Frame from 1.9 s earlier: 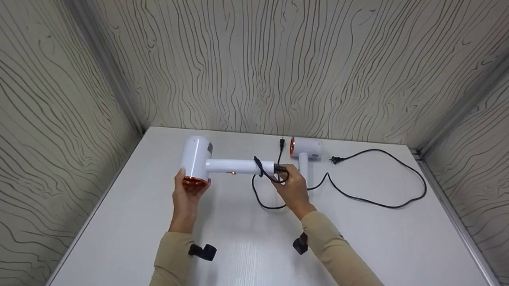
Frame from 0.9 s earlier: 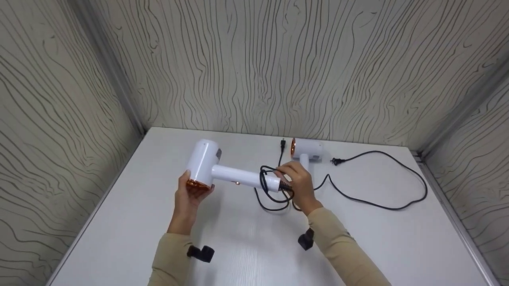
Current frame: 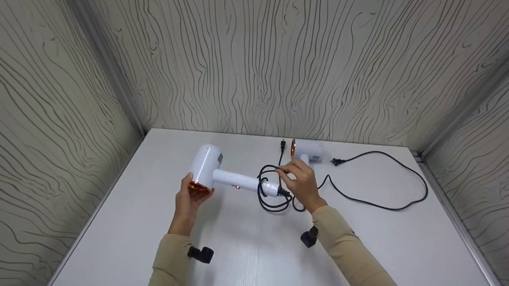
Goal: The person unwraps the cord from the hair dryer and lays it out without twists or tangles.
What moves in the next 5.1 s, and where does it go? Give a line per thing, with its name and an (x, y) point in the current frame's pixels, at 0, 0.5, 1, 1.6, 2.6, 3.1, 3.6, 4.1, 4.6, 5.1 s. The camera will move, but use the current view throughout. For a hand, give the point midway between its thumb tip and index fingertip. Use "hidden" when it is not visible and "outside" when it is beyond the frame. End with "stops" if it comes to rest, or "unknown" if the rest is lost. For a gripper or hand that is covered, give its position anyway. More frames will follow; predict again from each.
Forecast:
white hair dryer: (221, 176) (217, 174) (216, 172) (212, 170) (207, 166) (202, 163) (199, 163) (197, 162) (198, 163) (201, 164)
black power cord: (274, 168) (274, 168) (274, 169) (273, 171) (268, 181) (265, 184) (267, 183) (269, 182) (272, 182) (271, 178)
left hand: (201, 181) (199, 181) (197, 180) (193, 179) (185, 176) (180, 174) (176, 175) (173, 173) (175, 174) (178, 175)
right hand: (284, 176) (284, 176) (283, 176) (281, 179) (275, 190) (272, 192) (275, 193) (277, 193) (279, 195) (277, 187)

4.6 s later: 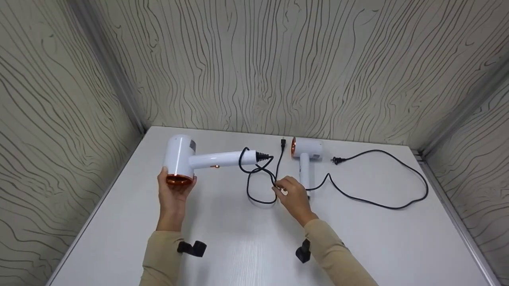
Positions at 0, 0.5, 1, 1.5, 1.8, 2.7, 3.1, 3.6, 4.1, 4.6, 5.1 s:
white hair dryer: (198, 161) (201, 163) (204, 164) (206, 165) (206, 166) (201, 164) (192, 161) (184, 165) (180, 171) (176, 177) (181, 180)
black power cord: (272, 180) (272, 176) (270, 174) (272, 173) (273, 172) (274, 167) (271, 171) (274, 168) (276, 166) stops
left hand: (175, 172) (178, 174) (181, 174) (184, 174) (183, 174) (179, 175) (171, 174) (164, 180) (161, 186) (158, 193) (163, 196)
right hand: (280, 193) (278, 186) (276, 183) (280, 180) (282, 177) (284, 176) (282, 183) (288, 182) (292, 179) (297, 175) (298, 176)

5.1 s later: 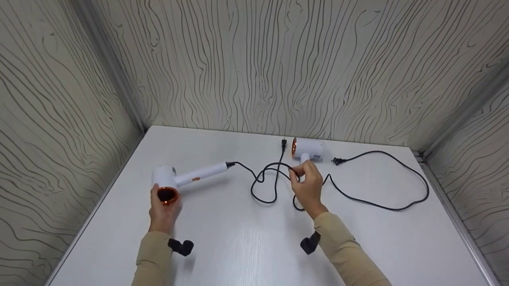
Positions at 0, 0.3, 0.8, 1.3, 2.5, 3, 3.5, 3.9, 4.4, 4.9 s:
left hand: (163, 195) (167, 194) (170, 194) (171, 193) (170, 195) (167, 195) (166, 197) (185, 198) (200, 197) (224, 195)
right hand: (299, 177) (302, 175) (301, 177) (300, 178) (295, 175) (290, 178) (290, 178) stops

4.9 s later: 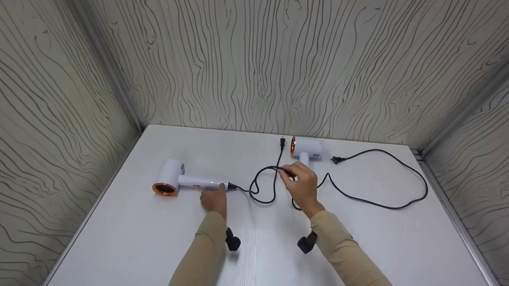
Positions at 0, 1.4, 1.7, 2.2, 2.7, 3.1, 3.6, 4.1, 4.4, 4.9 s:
white hair dryer: (185, 180) (185, 171) (184, 168) (184, 167) (186, 162) (185, 157) (186, 153) stops
left hand: (223, 194) (222, 191) (218, 190) (220, 189) (211, 192) (202, 192) (192, 188) (183, 187) (188, 187) (216, 191)
right hand: (286, 175) (282, 174) (283, 175) (281, 177) (292, 174) (295, 174) (299, 178) (289, 174) (280, 173) (276, 174)

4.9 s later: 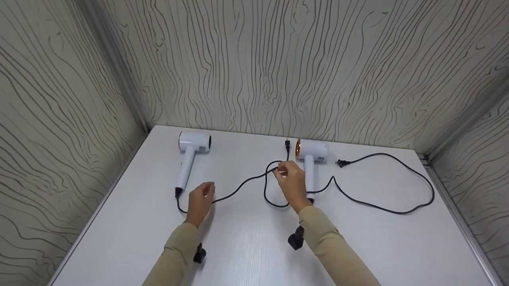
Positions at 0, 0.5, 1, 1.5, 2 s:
black power cord: (270, 171) (266, 166) (258, 162) (253, 151) (254, 152)
left hand: (221, 192) (233, 209) (232, 213) (227, 203) (226, 196)
right hand: (282, 176) (274, 176) (264, 182) (267, 196) (276, 208)

